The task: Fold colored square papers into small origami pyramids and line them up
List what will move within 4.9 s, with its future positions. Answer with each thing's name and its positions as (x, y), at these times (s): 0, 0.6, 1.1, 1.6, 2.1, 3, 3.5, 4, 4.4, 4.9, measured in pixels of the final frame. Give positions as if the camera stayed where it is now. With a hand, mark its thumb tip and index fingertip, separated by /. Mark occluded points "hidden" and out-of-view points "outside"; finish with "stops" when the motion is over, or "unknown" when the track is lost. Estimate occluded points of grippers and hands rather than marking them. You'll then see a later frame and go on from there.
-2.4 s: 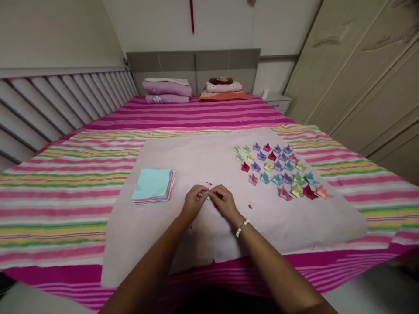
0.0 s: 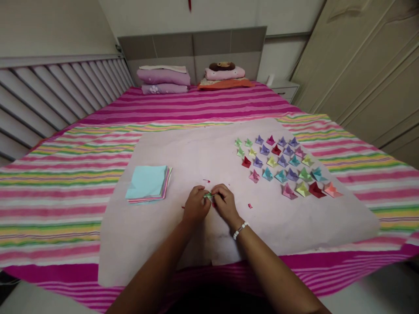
small green origami: (208, 195) (208, 195) (207, 195) (206, 194) (206, 195) (207, 202) (262, 190) (271, 188) stops
left hand: (205, 198)/(210, 193) (205, 195)/(208, 193) (199, 196)/(203, 192) (197, 196)/(203, 195) (206, 194)/(208, 194) (205, 198)/(208, 200) (203, 212)/(206, 208) (195, 220)/(199, 216) (158, 195)/(155, 185) (156, 194)/(156, 183)
right hand: (216, 195)/(212, 197) (216, 196)/(212, 196) (216, 196)/(211, 195) (216, 197)/(211, 195) (215, 196)/(210, 195) (215, 207)/(208, 207) (270, 200)/(264, 199) (277, 196)/(274, 194) (239, 199)/(236, 196) (169, 191)/(170, 193)

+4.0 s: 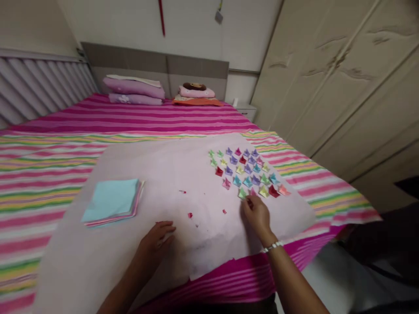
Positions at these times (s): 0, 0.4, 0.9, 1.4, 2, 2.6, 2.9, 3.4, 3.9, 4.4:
light blue paper sheet: (112, 199) (112, 199) (112, 199) (112, 199) (113, 201) (86, 198) (88, 203) (170, 221) (173, 224) (168, 227)
left hand: (172, 234)/(176, 230) (129, 213)/(126, 201) (126, 212)/(126, 200) (128, 215)/(127, 201) (121, 211)/(126, 202) (80, 203)/(85, 205) (94, 216)/(103, 213) (170, 266)/(174, 236) (153, 216)/(158, 205) (154, 217)/(164, 214)
right hand: (247, 200)/(245, 199) (215, 206)/(213, 204) (143, 206)/(144, 209) (132, 204)/(140, 207) (135, 207)/(140, 208) (136, 202)/(143, 205) (151, 192)/(142, 208) (183, 207)/(179, 204) (190, 206)/(187, 203) (188, 217)/(190, 203)

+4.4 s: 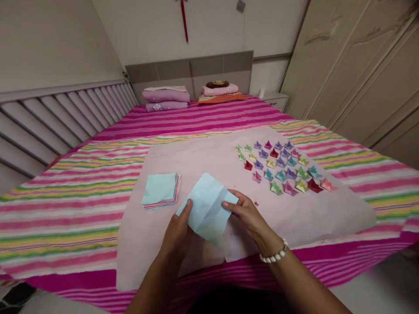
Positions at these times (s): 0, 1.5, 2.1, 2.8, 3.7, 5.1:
light blue paper sheet: (208, 208) (206, 202) (198, 205) (205, 207) (212, 206) (221, 225)
left hand: (194, 200)/(201, 200) (189, 198)/(196, 198) (199, 199)/(206, 202) (210, 210)/(215, 207) (212, 210)/(213, 216) (216, 220)/(214, 224)
right hand: (223, 203)/(223, 192) (221, 203)/(220, 202) (227, 216)/(225, 194) (221, 224)/(215, 220) (217, 214)/(220, 216) (220, 213)/(222, 207)

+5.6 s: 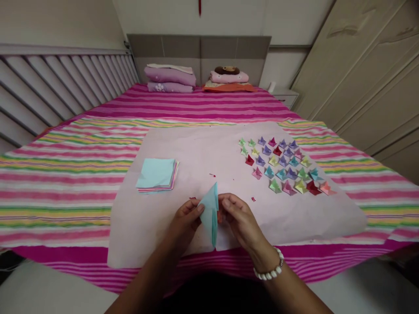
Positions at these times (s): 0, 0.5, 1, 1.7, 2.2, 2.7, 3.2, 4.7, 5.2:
light blue paper sheet: (211, 212) (214, 219) (215, 219) (212, 216) (214, 210) (208, 213) (210, 206) (210, 196) (215, 202)
left hand: (205, 205)/(203, 207) (209, 212)/(210, 210) (210, 212)/(210, 211) (207, 209)/(205, 207) (210, 206)/(208, 199) (201, 213)/(203, 195) (211, 213)/(214, 201) (216, 194)/(212, 200) unknown
right hand: (222, 199)/(216, 200) (220, 198)/(217, 200) (220, 199)/(218, 198) (213, 212)/(212, 202) (213, 209)/(207, 204) (215, 209)/(206, 204) (219, 203)/(217, 200) (208, 207)/(208, 213) unknown

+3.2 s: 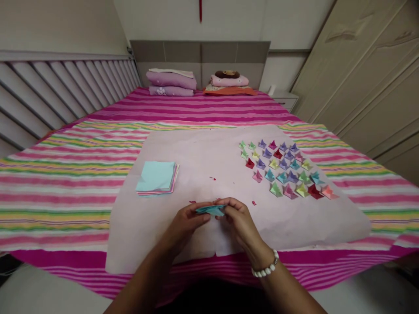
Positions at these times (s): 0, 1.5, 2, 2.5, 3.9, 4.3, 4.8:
light blue paper sheet: (211, 210) (210, 199) (215, 206) (220, 213) (221, 214) (217, 219) (219, 222)
left hand: (211, 217)/(215, 205) (216, 198)/(212, 204) unknown
right hand: (219, 207)/(218, 204) (208, 211)/(208, 217) unknown

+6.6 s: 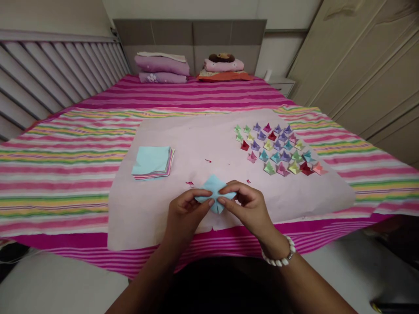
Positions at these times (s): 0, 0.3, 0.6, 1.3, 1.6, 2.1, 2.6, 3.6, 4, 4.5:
light blue paper sheet: (215, 194) (215, 194) (216, 195) (214, 202) (212, 197) (210, 188) (216, 196) (217, 200) stops
left hand: (215, 202)/(211, 195) (213, 203)/(212, 193) (212, 202)/(214, 193) (212, 198)/(208, 201) (198, 181)/(207, 184) (211, 193)/(211, 191) (211, 194)/(213, 189) (213, 197)/(216, 192) stops
right hand: (220, 200)/(221, 194) (219, 200)/(221, 196) (222, 199)/(219, 193) (218, 198)/(219, 201) (221, 191)/(220, 190) (217, 191)/(218, 184) (219, 184)/(217, 191) stops

